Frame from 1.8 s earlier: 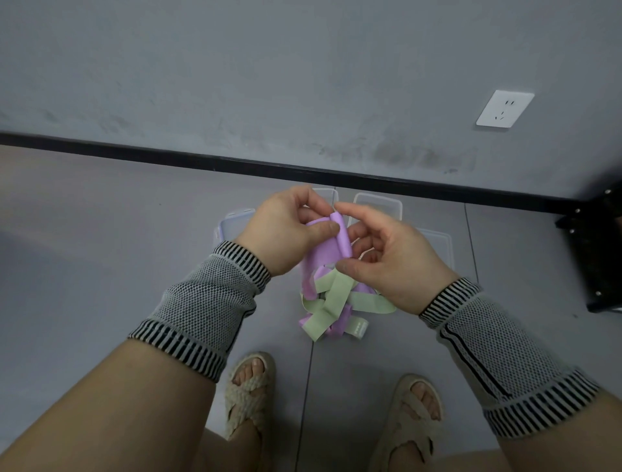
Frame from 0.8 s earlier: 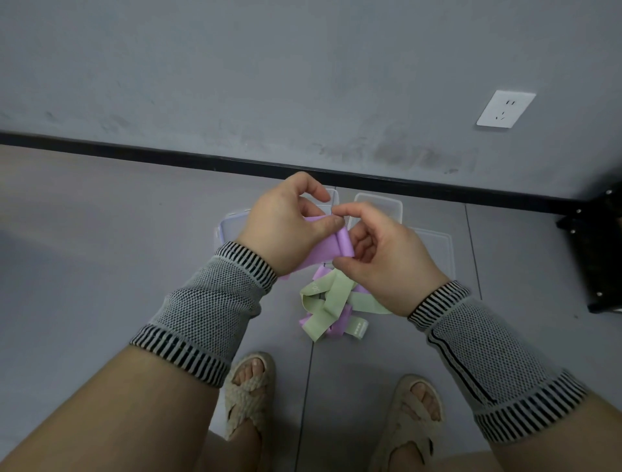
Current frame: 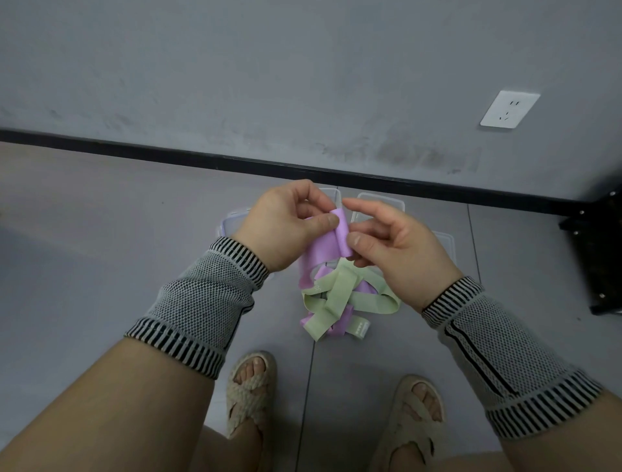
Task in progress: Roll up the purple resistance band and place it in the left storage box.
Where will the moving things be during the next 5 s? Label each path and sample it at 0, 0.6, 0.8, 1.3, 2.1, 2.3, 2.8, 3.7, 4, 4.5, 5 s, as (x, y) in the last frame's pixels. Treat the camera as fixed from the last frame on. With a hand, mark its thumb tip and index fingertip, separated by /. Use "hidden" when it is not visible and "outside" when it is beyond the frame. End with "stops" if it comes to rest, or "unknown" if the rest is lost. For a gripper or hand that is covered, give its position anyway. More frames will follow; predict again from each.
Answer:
purple resistance band: (331, 241) (338, 233) (338, 235) (336, 239) (335, 248) (336, 252) (346, 242) (346, 236) (340, 237) (343, 230) (345, 229)
left hand: (336, 217)/(332, 214) (325, 219)/(331, 206) (340, 211)/(342, 195) (337, 214)/(340, 210) (336, 224)/(331, 207) (339, 229)/(334, 209) (327, 223)/(329, 219) (357, 214)/(334, 208) (350, 217)/(330, 208) (350, 208)/(332, 195) (343, 204)/(341, 200)
right hand: (346, 236)/(339, 200) (350, 230)/(355, 203) (343, 230)/(351, 207) (347, 233)/(350, 224) (333, 272)/(330, 203) (331, 275)/(329, 221) (353, 267)/(350, 214) (353, 246)/(341, 210) (347, 255)/(333, 205) (353, 221)/(356, 210) (353, 216)/(361, 203)

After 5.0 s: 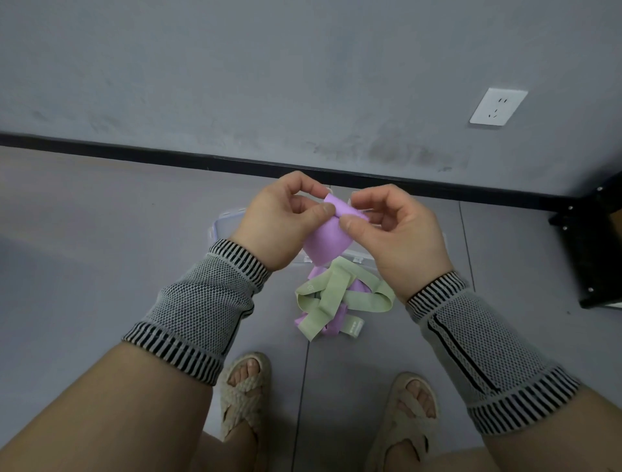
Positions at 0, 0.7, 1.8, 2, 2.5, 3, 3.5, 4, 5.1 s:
purple resistance band: (333, 229) (329, 238) (327, 242) (327, 242) (335, 235) (336, 230) (334, 220) (336, 213) (335, 224)
left hand: (331, 204)/(329, 199) (335, 211)/(329, 200) (330, 219)/(325, 211) (315, 217)/(319, 221) (323, 221)/(325, 218) (315, 220)/(314, 220) (310, 216)/(304, 184) (303, 202)/(298, 171) (316, 203)/(312, 174)
right hand: (341, 215)/(348, 202) (336, 229)/(344, 225) (321, 262)/(321, 209) (324, 270)/(327, 212) (340, 263)/(338, 205) (345, 256)/(347, 197) (348, 252)/(352, 194) (346, 241)/(354, 190) (338, 250)/(344, 199)

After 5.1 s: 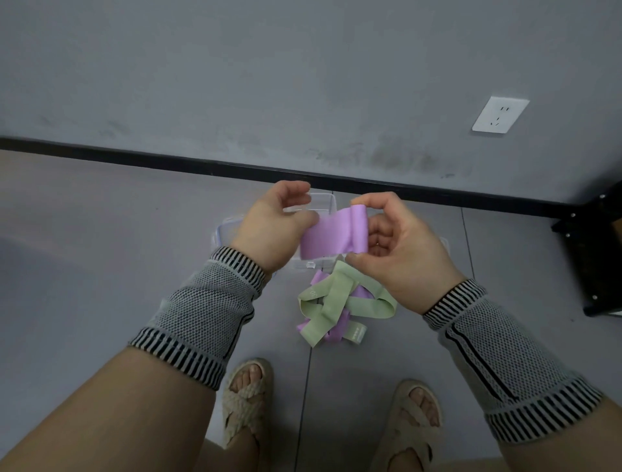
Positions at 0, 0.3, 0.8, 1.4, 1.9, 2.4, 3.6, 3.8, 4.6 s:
purple resistance band: (340, 232) (335, 242) (341, 240) (335, 238) (334, 237) (344, 214) (342, 237) (347, 230) (337, 231)
left hand: (321, 211)/(317, 182) (321, 200)/(338, 189) (340, 214)/(338, 203) (335, 220)/(333, 212) (338, 217)/(334, 211) (326, 219)/(323, 198) (333, 236)/(329, 208) (335, 230)/(331, 203) (343, 233)/(335, 204)
right hand: (343, 258)/(349, 208) (336, 269)/(331, 217) (338, 264)/(336, 213) (345, 238)/(343, 203) (341, 236)/(338, 212) (369, 217)/(362, 197) (333, 265)/(352, 220) (340, 262)/(364, 217) (332, 261)/(339, 206)

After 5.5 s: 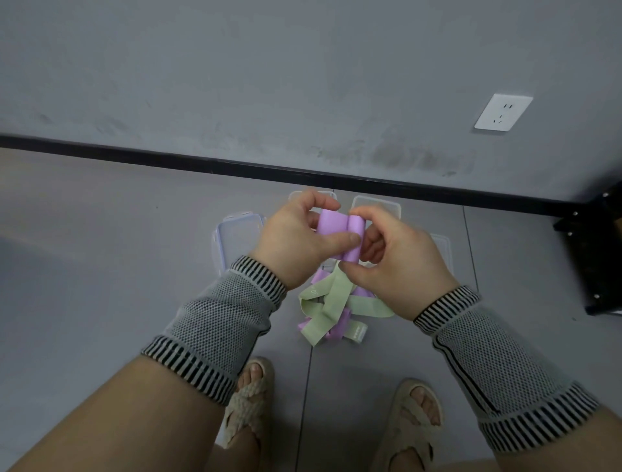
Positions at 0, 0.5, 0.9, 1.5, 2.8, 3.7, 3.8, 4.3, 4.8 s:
purple resistance band: (344, 232) (346, 231) (345, 235) (349, 224) (349, 202) (316, 211) (312, 212) (302, 221) (289, 212)
left hand: (358, 238)/(341, 208) (352, 234)/(340, 207) (347, 228)/(337, 206) (336, 211)/(331, 207) (332, 200)/(326, 196) (294, 217)/(286, 201) (294, 220)/(288, 203) (285, 233)/(281, 220) (283, 228)/(276, 208)
right hand: (340, 260)/(341, 217) (336, 257)/(344, 212) (334, 257)/(340, 203) (356, 229)/(350, 213) (367, 199)/(368, 193) (324, 212)/(327, 209) (320, 213)/(322, 210) (308, 221)/(309, 219) (295, 209)/(294, 209)

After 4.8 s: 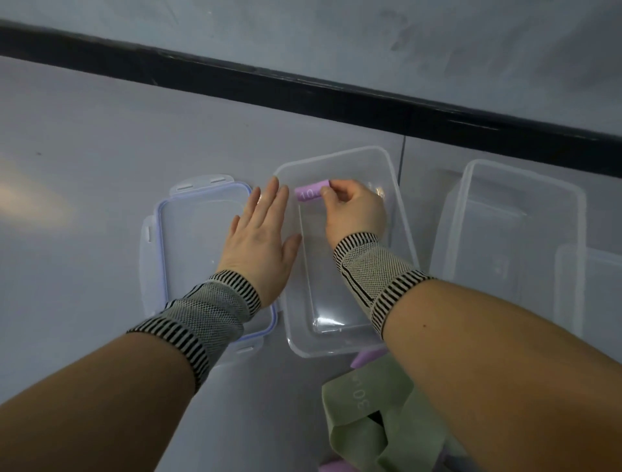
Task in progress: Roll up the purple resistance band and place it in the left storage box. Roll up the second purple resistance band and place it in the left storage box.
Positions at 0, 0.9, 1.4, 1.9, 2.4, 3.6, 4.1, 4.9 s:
purple resistance band: (312, 191) (312, 194) (313, 195) (315, 195) (317, 193) (322, 202) stops
left hand: (295, 231)/(281, 181) (306, 229)/(291, 179) (303, 231)/(290, 180) (298, 233)/(291, 181) (301, 228)/(292, 176) outside/(417, 399) outside/(449, 383) outside/(390, 378)
right hand: (325, 182)/(321, 181) (320, 190)/(320, 190) (313, 190)/(322, 189) (320, 191)/(327, 191) (317, 190)/(330, 187) outside/(515, 382) (476, 433)/(482, 386) (492, 455)/(500, 457)

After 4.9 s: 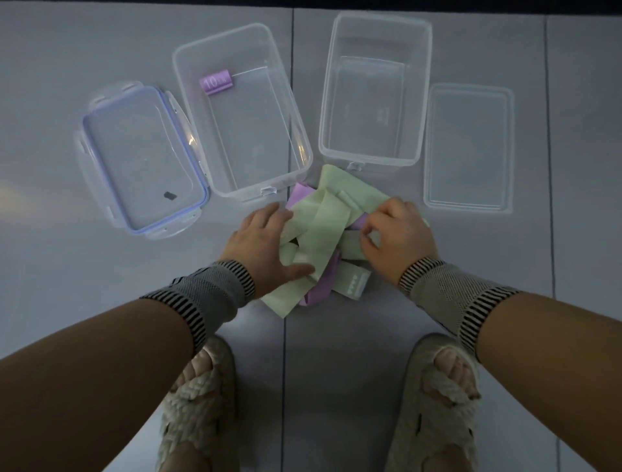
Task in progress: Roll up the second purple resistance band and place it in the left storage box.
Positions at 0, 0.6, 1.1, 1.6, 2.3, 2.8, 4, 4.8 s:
purple resistance band: (325, 278) (326, 276) (338, 226) (316, 200) hidden hidden hidden hidden
pile of green resistance bands: (326, 229) (322, 227) (332, 241) (340, 244) stops
left hand: (312, 267)/(292, 207) (305, 288)/(321, 242) (332, 221)/(321, 185) (328, 152)/(326, 153) unknown
right hand: (365, 239)/(369, 237) (334, 252)/(342, 252) (366, 196)/(368, 199) (361, 137)/(367, 141) unknown

